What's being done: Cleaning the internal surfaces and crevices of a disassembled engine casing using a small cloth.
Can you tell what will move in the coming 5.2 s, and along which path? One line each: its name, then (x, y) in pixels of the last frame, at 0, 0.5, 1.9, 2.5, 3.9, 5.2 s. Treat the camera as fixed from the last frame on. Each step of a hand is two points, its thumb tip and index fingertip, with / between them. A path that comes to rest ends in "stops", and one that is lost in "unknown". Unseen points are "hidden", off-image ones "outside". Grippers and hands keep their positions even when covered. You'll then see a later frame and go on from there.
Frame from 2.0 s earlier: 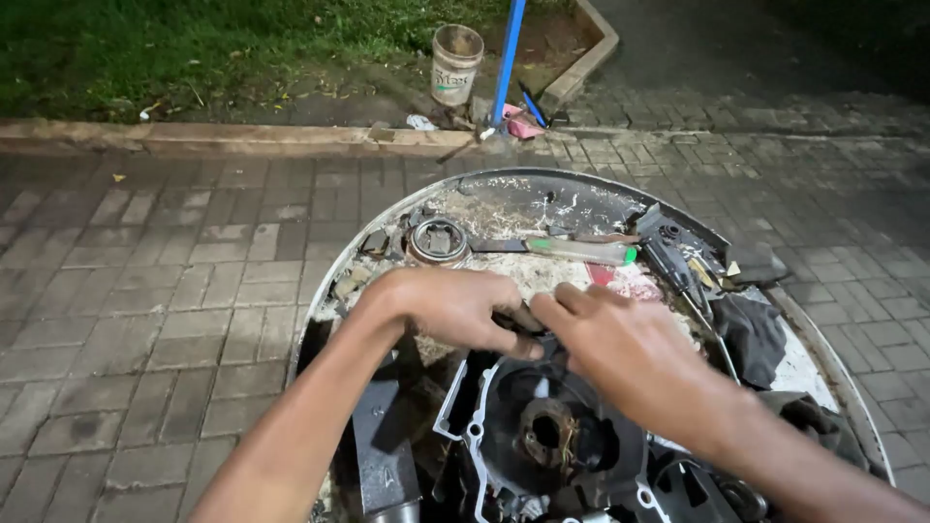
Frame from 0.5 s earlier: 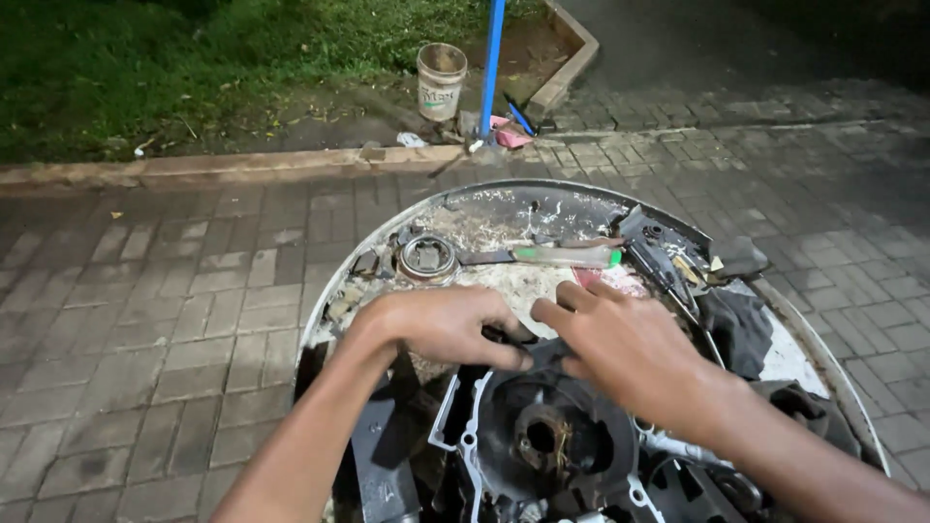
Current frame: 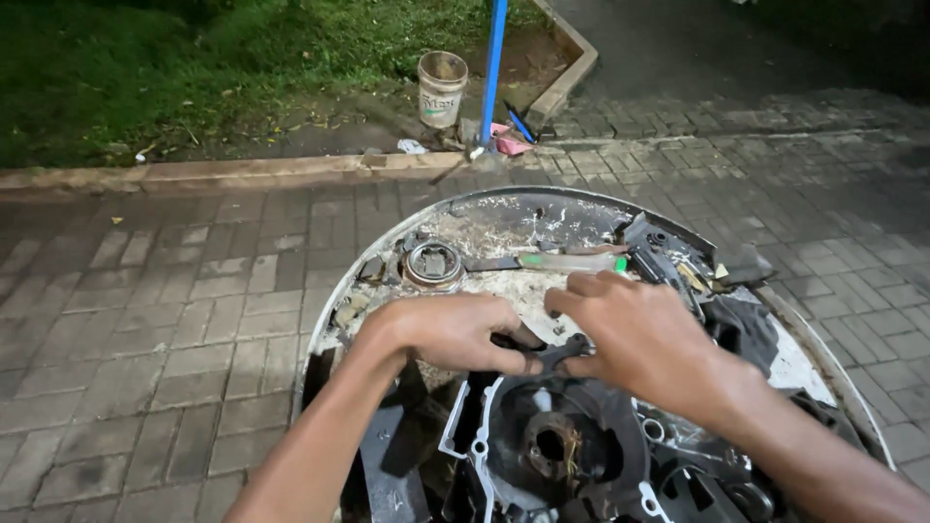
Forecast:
small dark cloth: hidden (551, 340) hidden hidden (595, 339) (551, 340)
left hand: (536, 386)/(522, 380) (536, 359)/(519, 365) (527, 379)/(521, 376) (525, 385)/(511, 383) (538, 372)/(529, 382) (527, 375)/(528, 375)
right hand: (572, 379)/(567, 326) (567, 386)/(558, 346) (571, 363)/(571, 309) (579, 369)/(577, 307) (583, 354)/(569, 314) (579, 385)/(570, 347)

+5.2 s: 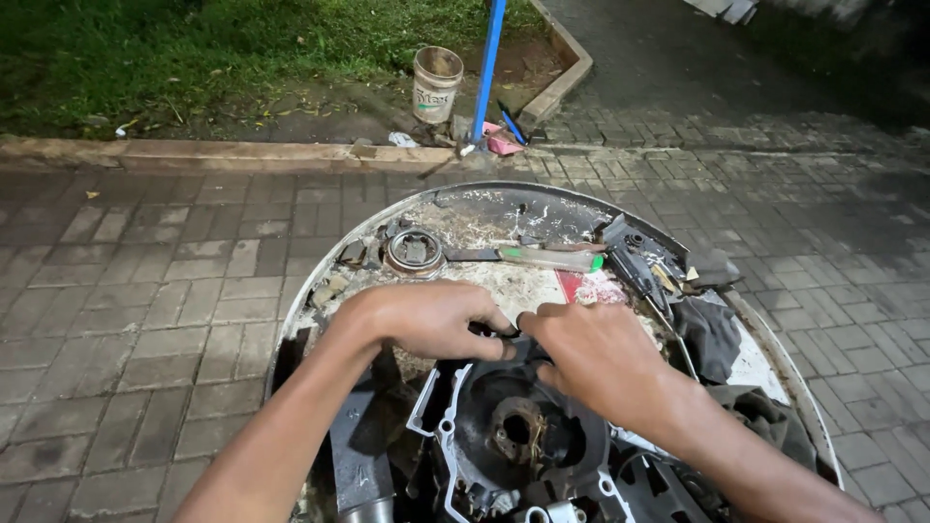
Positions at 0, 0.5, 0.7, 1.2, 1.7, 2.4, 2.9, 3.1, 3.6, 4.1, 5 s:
small dark cloth: (523, 333) (523, 328) (529, 336) (523, 327) (520, 328) (515, 321) (512, 316) (511, 313) (507, 315) hidden hidden
left hand: (497, 362)/(499, 364) (502, 360)/(500, 360) (502, 360)/(498, 362) (506, 359)/(498, 361) (503, 359)/(493, 368) (503, 357)/(464, 360) (510, 358)/(462, 354) (503, 358)/(464, 362) (505, 361)/(467, 371) (501, 352)/(463, 348) (506, 357)/(472, 363)
right hand: (548, 377)/(541, 340) (550, 372)/(549, 357) (553, 371)/(552, 358) (553, 372)/(549, 351) (545, 373)/(549, 360) (560, 350)/(525, 315) (553, 347)/(524, 310) (560, 356)/(515, 300) (558, 359)/(508, 297) (556, 358)/(514, 320) (542, 368)/(504, 317)

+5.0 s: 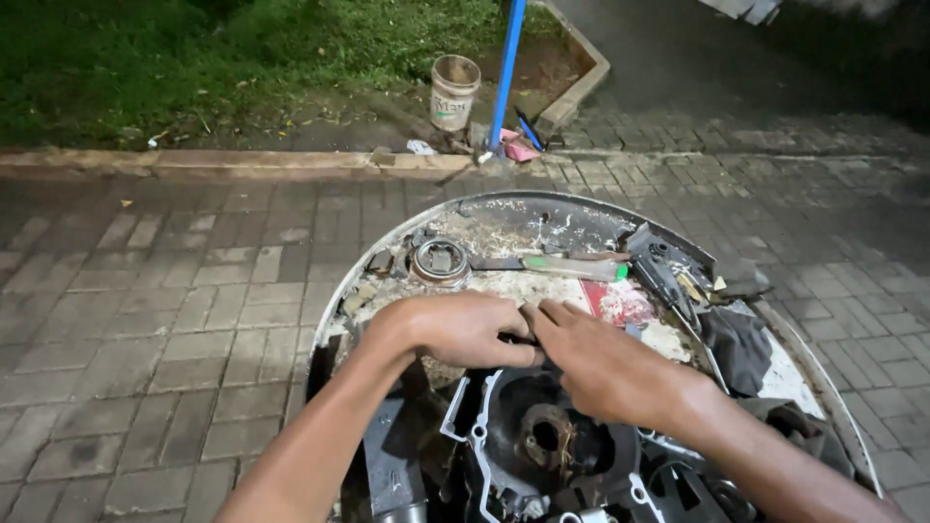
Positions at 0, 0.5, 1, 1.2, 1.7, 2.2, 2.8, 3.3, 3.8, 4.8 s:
small dark cloth: hidden hidden (537, 319) (536, 319) (535, 320) (536, 323) (537, 326) (579, 343) (601, 348) (658, 337)
left hand: (534, 365)/(500, 371) (522, 366)/(499, 376) (534, 362)/(514, 370) (527, 368)/(504, 374) (533, 371)/(504, 376) (534, 375)/(512, 375) (536, 366)/(510, 375) (533, 366)/(499, 371) (539, 362)/(529, 371) (561, 372)/(577, 338)
right hand: (569, 377)/(531, 326) (580, 365)/(534, 299) (571, 377)/(542, 329) (575, 370)/(540, 308) (570, 383)/(540, 324) (572, 369)/(538, 301) (572, 382)/(542, 323) (575, 360)/(547, 305) (575, 368)/(579, 341) (620, 334)/(624, 328)

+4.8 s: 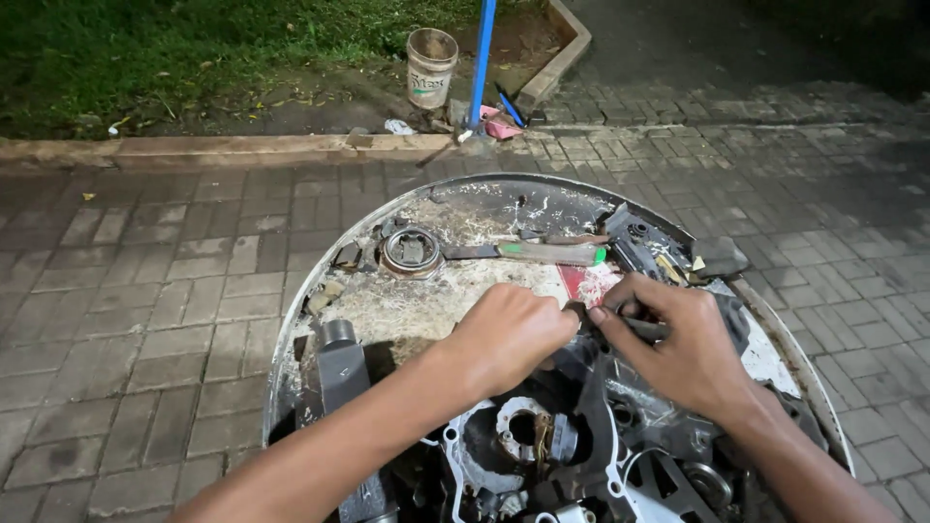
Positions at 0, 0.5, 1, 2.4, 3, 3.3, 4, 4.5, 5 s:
small dark cloth: (636, 325) (638, 322) hidden (523, 327) (542, 345) (548, 342) (548, 344) (548, 342) hidden
left hand: (540, 360)/(556, 324) (518, 293)/(539, 284) (524, 308)/(517, 315) (524, 340)/(459, 335) (528, 344)/(456, 338) (527, 339)/(454, 334) (524, 343)/(454, 340) (528, 337)/(461, 342) (523, 338)/(464, 339)
right hand: (597, 323)/(601, 316) (600, 325)/(598, 310) (561, 358)/(556, 309) (547, 351)/(520, 339) (559, 362)/(516, 318) (550, 362)/(511, 316) (550, 359)/(511, 344) (564, 357)/(525, 338) (557, 359)/(516, 299)

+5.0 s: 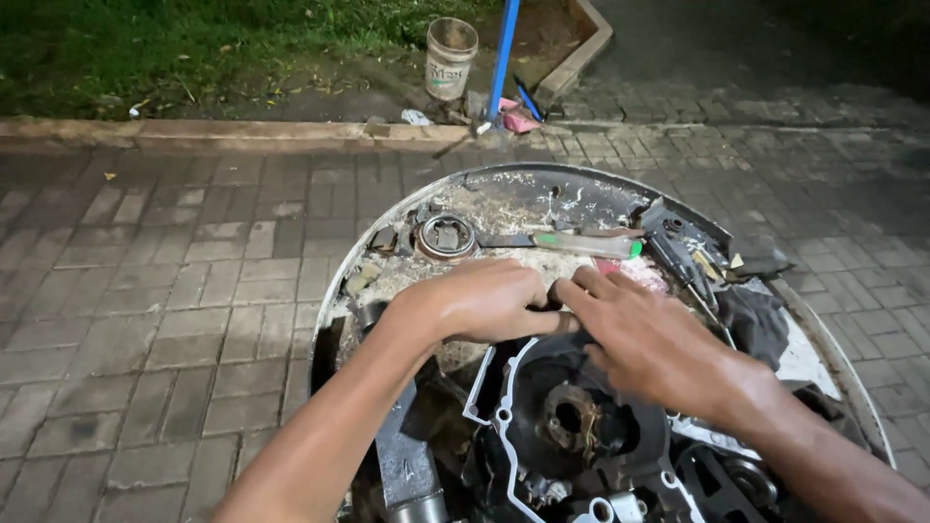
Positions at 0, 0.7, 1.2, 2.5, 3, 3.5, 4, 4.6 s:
small dark cloth: hidden hidden (557, 296) hidden hidden hidden (648, 310) (629, 325)
left hand: (571, 327)/(512, 324) (558, 331)/(513, 341) (561, 327)/(529, 343) (567, 333)/(520, 345) (564, 329)/(509, 340) (560, 331)/(515, 344) (576, 333)/(510, 335) (575, 352)/(582, 313)
right hand: (600, 350)/(559, 288) (603, 347)/(575, 278) (589, 357)/(564, 297) (597, 359)/(564, 294) (598, 353)/(568, 288) (600, 352)/(572, 278) (618, 324)/(613, 311) (616, 352)/(608, 311)

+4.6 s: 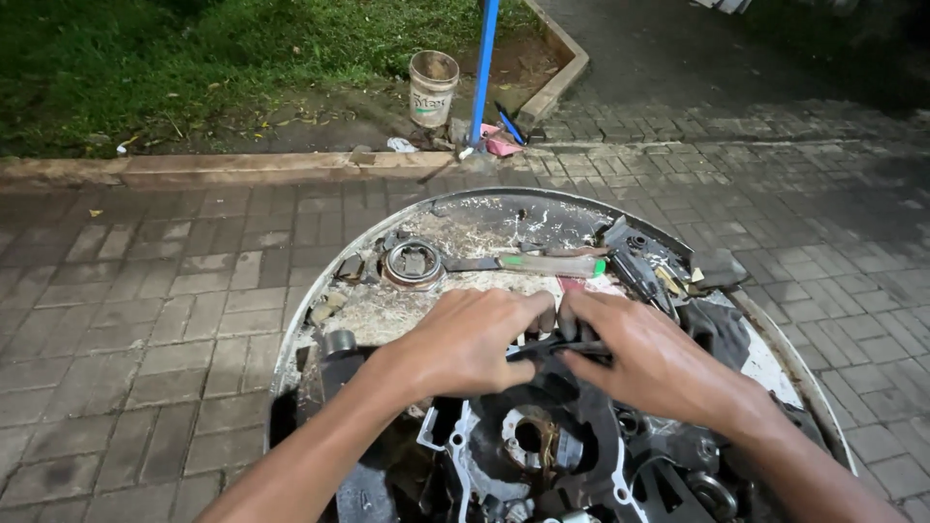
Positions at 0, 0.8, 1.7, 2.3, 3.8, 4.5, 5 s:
small dark cloth: (581, 343) (550, 324) (564, 311) (562, 318) (558, 316) stops
left hand: (526, 372)/(534, 333) (479, 343)/(545, 307) (517, 333)/(538, 341) (513, 350)/(537, 360) (501, 355)/(535, 342) (519, 338)/(547, 342) (527, 344)/(535, 355)
right hand: (569, 370)/(562, 330) (580, 398)/(579, 351) (598, 320)/(585, 296) (593, 327)/(581, 300) (597, 324)/(592, 313) (591, 327)/(583, 305) (592, 327)/(581, 308)

